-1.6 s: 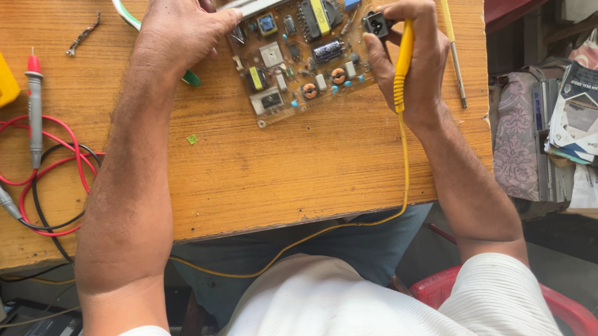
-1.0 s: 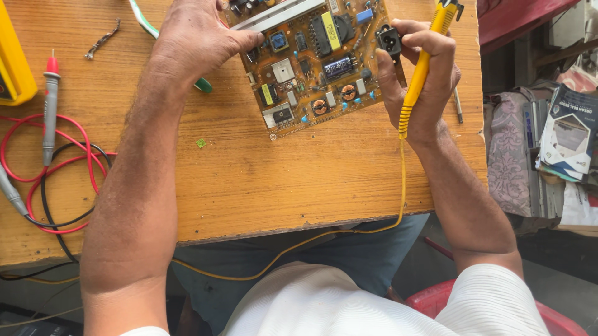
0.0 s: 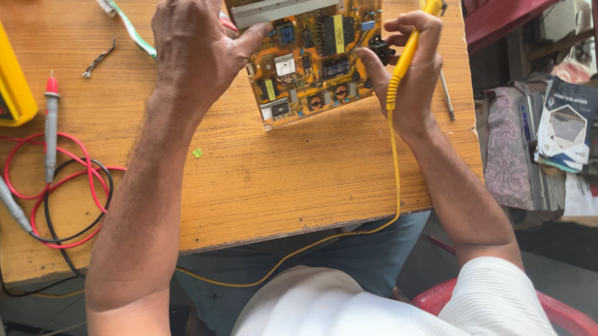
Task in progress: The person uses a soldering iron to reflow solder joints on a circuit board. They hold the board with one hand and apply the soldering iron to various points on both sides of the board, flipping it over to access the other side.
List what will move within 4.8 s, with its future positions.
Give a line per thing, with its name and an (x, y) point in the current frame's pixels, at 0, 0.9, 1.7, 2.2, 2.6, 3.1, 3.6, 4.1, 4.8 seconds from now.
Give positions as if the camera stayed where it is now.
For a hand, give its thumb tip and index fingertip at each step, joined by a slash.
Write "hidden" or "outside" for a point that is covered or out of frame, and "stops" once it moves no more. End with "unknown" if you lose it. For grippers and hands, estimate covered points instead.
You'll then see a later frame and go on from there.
circuit board: (310, 39) (304, 49) (300, 50) (301, 54) (307, 58) (314, 61) (319, 63) stops
yellow soldering iron: (420, 28) (406, 41) (408, 41) (417, 41) (423, 37) (422, 38) (427, 39) stops
left hand: (265, 31)/(226, 12) (258, 41)/outside (254, 41)/(227, 18) (256, 43)/(232, 14) (263, 48)/outside (271, 48)/outside (279, 52)/outside (277, 50)/outside (275, 46)/outside
right hand: (355, 51)/(401, 25) (364, 44)/(393, 31) (383, 37)/(394, 29) (391, 29)/(399, 27) (390, 28)/(404, 27) (383, 31)/(403, 29) (394, 22)/(405, 23) (410, 20)/(409, 26) (401, 26)/(414, 26)

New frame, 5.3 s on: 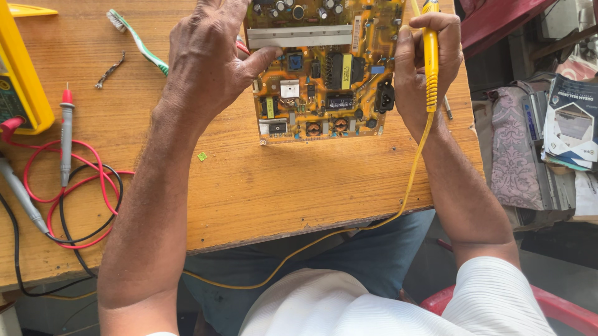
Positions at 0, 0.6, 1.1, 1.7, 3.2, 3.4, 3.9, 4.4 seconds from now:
circuit board: (322, 63) (306, 79) (312, 76) (310, 77) (302, 100) stops
yellow soldering iron: (431, 42) (397, 47) (405, 43) (400, 44) (341, 51) (311, 52) (302, 47) (306, 59)
left hand: (277, 54)/outside (268, 61)/(253, 21) (272, 61)/(252, 21) (272, 55)/(253, 17) (297, 62)/(285, 48) (319, 102)/(309, 75) (301, 93)/(296, 66) (308, 92)/(291, 89)
right hand: (404, 31)/(413, 33) (371, 44)/(382, 44) (377, 40)/(389, 41) (374, 44)/(385, 41) (335, 64)/(329, 41) (290, 84)/(298, 37) (278, 81)/(283, 38) (306, 86)/(293, 50)

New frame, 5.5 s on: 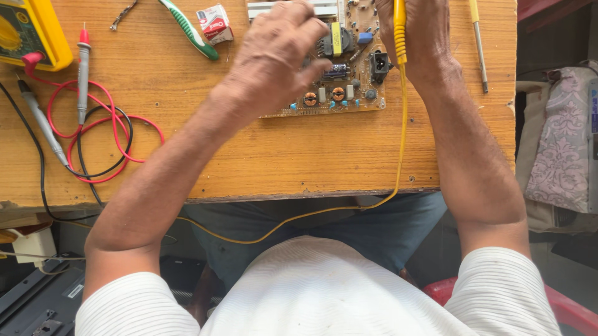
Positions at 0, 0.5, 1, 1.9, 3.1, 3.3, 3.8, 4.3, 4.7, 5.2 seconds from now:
circuit board: (322, 42) (312, 42) (334, 4) (281, 20) (273, 13) stops
yellow soldering iron: (399, 9) outside outside outside (407, 2) (407, 2) stops
left hand: (330, 68)/(323, 30) (378, 86)/(372, 45) (354, 23)/outside outside outside outside outside outside outside outside

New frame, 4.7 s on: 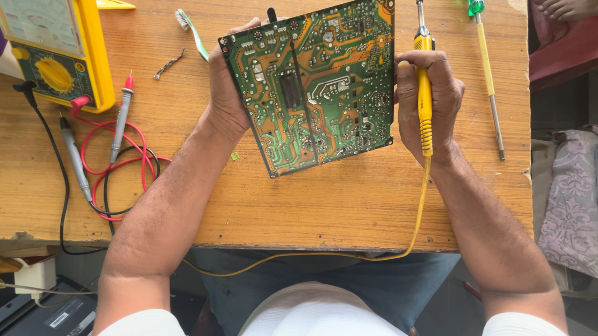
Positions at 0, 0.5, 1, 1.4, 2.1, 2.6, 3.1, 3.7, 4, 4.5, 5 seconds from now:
circuit board: (314, 88) (313, 88) (312, 88) (319, 86) (319, 87) (314, 86) (311, 86) (319, 81) (337, 107) (357, 114) (359, 93)
yellow soldering iron: (424, 73) (424, 74) (425, 72) (429, 70) (429, 69) (431, 68) (430, 68) (435, 58) (423, 64) (486, 50) (477, 88)
left hand: (247, 26)/(279, 26) (242, 27)/(276, 27) (244, 26)/(276, 27) (249, 29)/(289, 27) (246, 29)/(295, 31) (237, 31)/(278, 27) (234, 30)/(274, 24) (250, 30)/(272, 29) (274, 26)/(307, 42) (303, 39)/(322, 41) (286, 33)/(311, 30)
right hand: (400, 63)/(400, 63) (399, 65)/(399, 64) (399, 63)/(399, 65) (404, 60)/(405, 65) (407, 60)/(407, 65) (409, 58)/(408, 61) (408, 59)/(407, 61) (417, 49)/(416, 52) (405, 52)/(406, 59) (472, 40)/(462, 35) (508, 83)/(477, 81)

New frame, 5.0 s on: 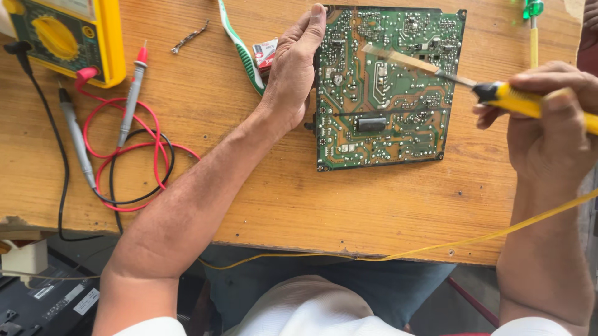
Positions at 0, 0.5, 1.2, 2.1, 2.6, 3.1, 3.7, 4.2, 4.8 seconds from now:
yellow soldering iron: (519, 100) (495, 124) (470, 154) (478, 146) (478, 146) (476, 145) (470, 145) (474, 147) (474, 148)
left hand: (316, 14)/(342, 13) (319, 15)/(347, 10) (322, 19)/(348, 15) (322, 19)/(348, 23) (322, 19)/(347, 23) (322, 18)/(347, 16) stops
right hand: (555, 99)/(519, 91) (487, 117)/(485, 108) (450, 156)/(458, 138) (459, 146)/(465, 132) (461, 142)/(465, 131) (462, 139)/(464, 130) (455, 138)/(460, 127) (459, 140)/(464, 128) (459, 136)/(464, 127)

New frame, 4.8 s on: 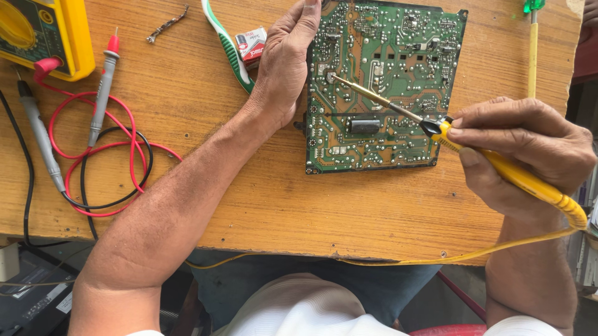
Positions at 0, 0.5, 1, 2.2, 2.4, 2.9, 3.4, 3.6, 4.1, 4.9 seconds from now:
yellow soldering iron: (470, 148) (471, 146) (471, 146) (461, 144) (460, 146) (456, 148) (458, 150) (455, 149) (459, 147) (461, 144)
right hand: (455, 136)/(460, 127) (456, 135)/(461, 125) (458, 134)/(462, 126) (449, 135)/(453, 125) (446, 137)/(450, 127) (441, 140)/(445, 129) (446, 139)/(447, 128) (443, 139)/(446, 128) (444, 135)/(448, 126) (451, 130)/(452, 122)

